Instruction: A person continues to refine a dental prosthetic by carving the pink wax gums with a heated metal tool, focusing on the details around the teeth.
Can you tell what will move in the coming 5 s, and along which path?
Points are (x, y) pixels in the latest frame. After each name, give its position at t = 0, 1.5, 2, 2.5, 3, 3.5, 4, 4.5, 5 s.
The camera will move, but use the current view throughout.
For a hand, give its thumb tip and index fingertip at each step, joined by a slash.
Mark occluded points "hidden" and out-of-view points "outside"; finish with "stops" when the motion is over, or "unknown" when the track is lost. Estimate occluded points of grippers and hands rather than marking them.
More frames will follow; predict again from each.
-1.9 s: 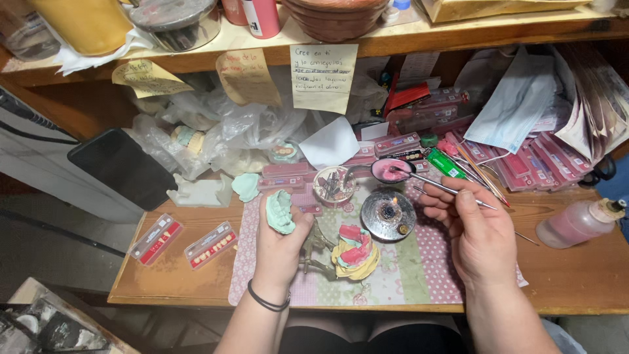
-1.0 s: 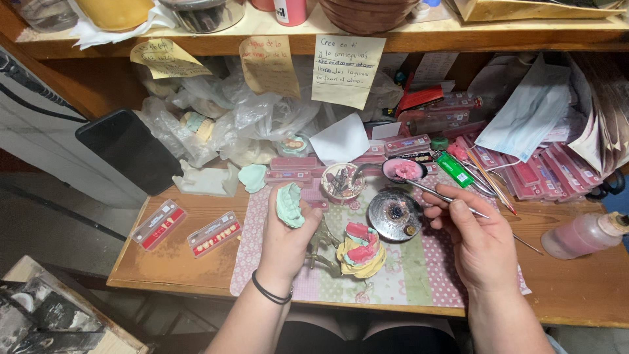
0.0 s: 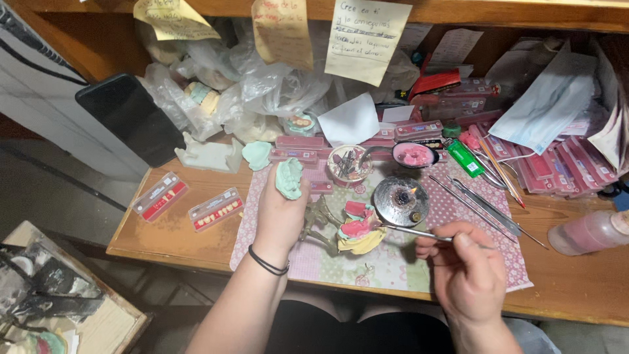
metal wax carving tool: (437, 237) (428, 256) (472, 215) (463, 224) stops
dental casts with pink wax denture on hinged articulator: (336, 218) (337, 216) (336, 218) (333, 223) (321, 224) stops
left hand: (306, 180)/(300, 171) (305, 181)/(298, 168) (305, 180)/(300, 168) (307, 182)/(299, 167) (321, 189)/(312, 174) (297, 208)/(316, 184) (277, 185)/(294, 168) (294, 192)/(287, 188) (287, 156)/(280, 153)
right hand: (459, 239)/(438, 232) (447, 270)/(431, 258) (476, 252)/(474, 207) (467, 230)/(456, 224) (344, 278)/(355, 215) (334, 270)/(344, 226) (334, 275)/(351, 220) (361, 259)/(356, 220) (365, 257)/(357, 220)

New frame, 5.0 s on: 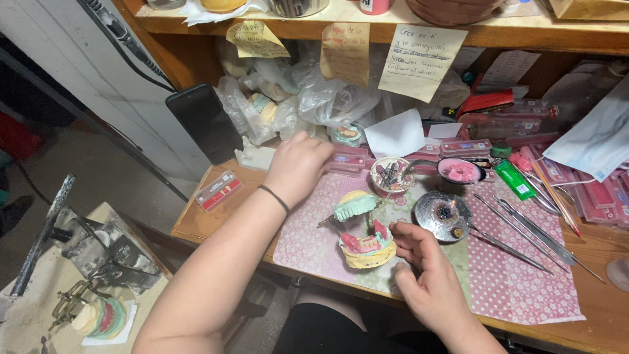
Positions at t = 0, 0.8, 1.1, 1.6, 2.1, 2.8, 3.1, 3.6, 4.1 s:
left hand: (333, 163)/(327, 160) (276, 218)/(289, 207) (285, 211)/(284, 220) (313, 231)/(319, 221) (345, 244)/(356, 236) (351, 247)/(358, 232) (346, 247)/(351, 238) (347, 242)/(355, 239) (349, 242)/(355, 238)
right hand: (402, 266)/(396, 229) (395, 263)/(400, 231) (394, 263)/(397, 232) (388, 263)/(394, 230) (390, 260)/(393, 227) (391, 262)/(382, 218) (391, 261)/(381, 218) (387, 259)/(377, 220) (386, 258)/(377, 220)

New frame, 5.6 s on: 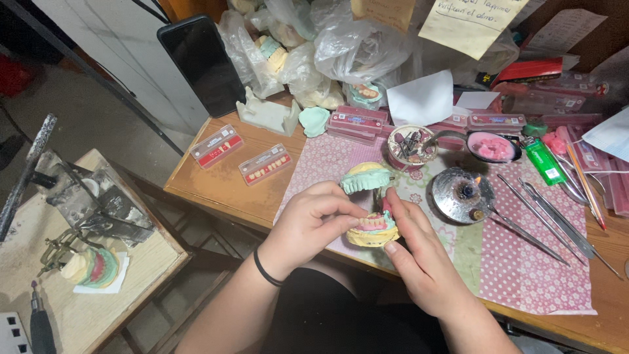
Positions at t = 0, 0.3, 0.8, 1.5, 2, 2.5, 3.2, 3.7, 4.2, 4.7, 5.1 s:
left hand: (358, 219)/(364, 215) (358, 218)/(364, 216) (352, 219)/(356, 215) (355, 219)/(359, 217) (356, 219)/(358, 217) (358, 223)/(361, 217) (357, 223)/(360, 215) (354, 221)/(360, 214) (327, 175)/(328, 149) (350, 189)/(372, 180) (351, 195)/(373, 183)
right hand: (387, 243)/(390, 193) (386, 241)/(390, 191) (385, 242)/(389, 192) (385, 242)/(389, 190) (384, 243)/(389, 192) (383, 242)/(388, 192) (383, 244)/(388, 193) (383, 242)/(388, 191) (379, 248)/(389, 192) (374, 248)/(405, 187) (377, 248)/(398, 190)

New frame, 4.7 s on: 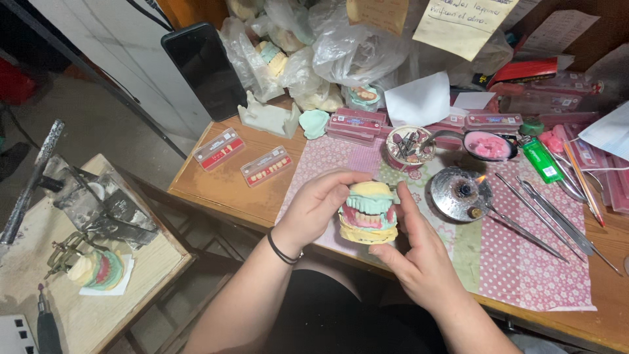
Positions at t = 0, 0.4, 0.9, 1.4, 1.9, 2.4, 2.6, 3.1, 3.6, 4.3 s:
left hand: (348, 188)/(369, 179) (349, 193)/(371, 182) (377, 244)/(370, 182) (377, 244)/(367, 185) (350, 205)/(368, 184) (330, 173)/(329, 148) (351, 217)/(360, 212) (354, 220)/(361, 218) (354, 222)/(362, 218) (354, 225)/(360, 213)

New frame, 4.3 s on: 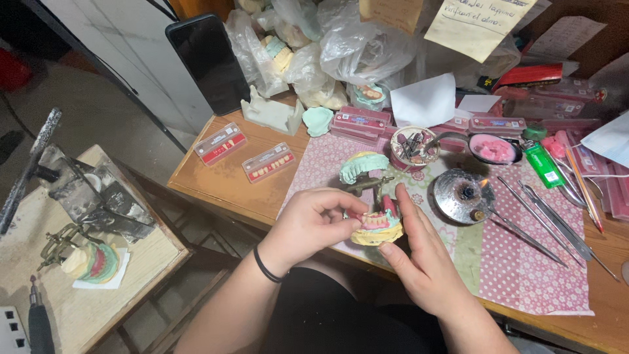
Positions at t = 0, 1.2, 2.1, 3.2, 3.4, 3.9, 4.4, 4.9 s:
dental casts with pink wax denture on hinged articulator: (372, 200) (372, 200) (369, 200) (370, 213) stops
left hand: (359, 224)/(365, 212) (363, 225)/(366, 218) (326, 166)/(330, 143) (370, 244)/(371, 185) (370, 244)/(367, 186) (367, 247)/(369, 186) (353, 218)/(369, 183) (357, 216)/(371, 185)

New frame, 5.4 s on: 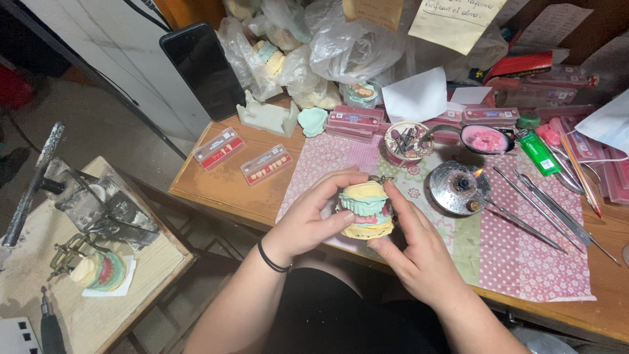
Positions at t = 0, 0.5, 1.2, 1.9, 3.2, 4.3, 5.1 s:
dental casts with pink wax denture on hinged articulator: (366, 208) (365, 209) (364, 206) (364, 209) (365, 210) (386, 205) (383, 199)
plastic alcohol torch bottle with pink liquid: hidden hidden hidden outside outside (444, 264) (530, 248)
left hand: (354, 215)/(363, 179) (351, 215)/(363, 179) (317, 181)/(324, 171) (357, 141)/(348, 159) (340, 187)/(375, 164) (375, 176)/(375, 176) (375, 174)/(379, 162)
right hand: (373, 241)/(387, 186) (373, 240)/(387, 186) (374, 242)/(393, 184) (395, 237)/(404, 186) outside (432, 287)/(461, 250) (518, 263)/(566, 237)

